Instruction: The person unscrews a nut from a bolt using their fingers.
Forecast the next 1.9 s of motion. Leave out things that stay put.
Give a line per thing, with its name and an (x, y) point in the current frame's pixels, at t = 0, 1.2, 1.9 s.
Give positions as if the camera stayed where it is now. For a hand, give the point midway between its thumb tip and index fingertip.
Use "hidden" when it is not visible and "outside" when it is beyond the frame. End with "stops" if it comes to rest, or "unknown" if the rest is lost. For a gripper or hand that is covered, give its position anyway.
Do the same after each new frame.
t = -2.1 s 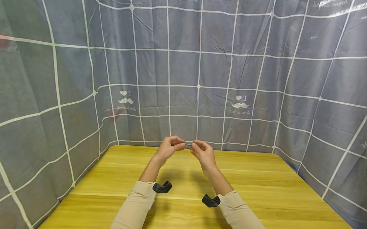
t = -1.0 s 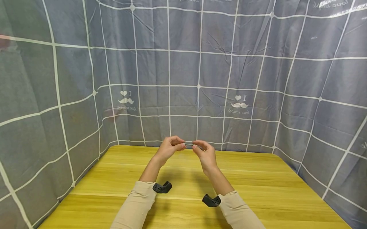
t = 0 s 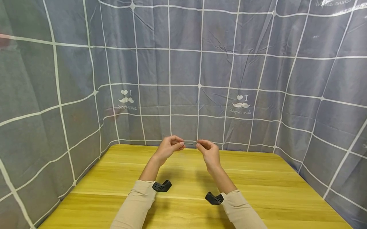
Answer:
silver metal bolt: (187, 143) (174, 155) (170, 159)
small metal nut: (197, 143) (230, 155) (235, 165)
left hand: (182, 144) (168, 156) (165, 159)
right hand: (195, 143) (228, 156) (234, 165)

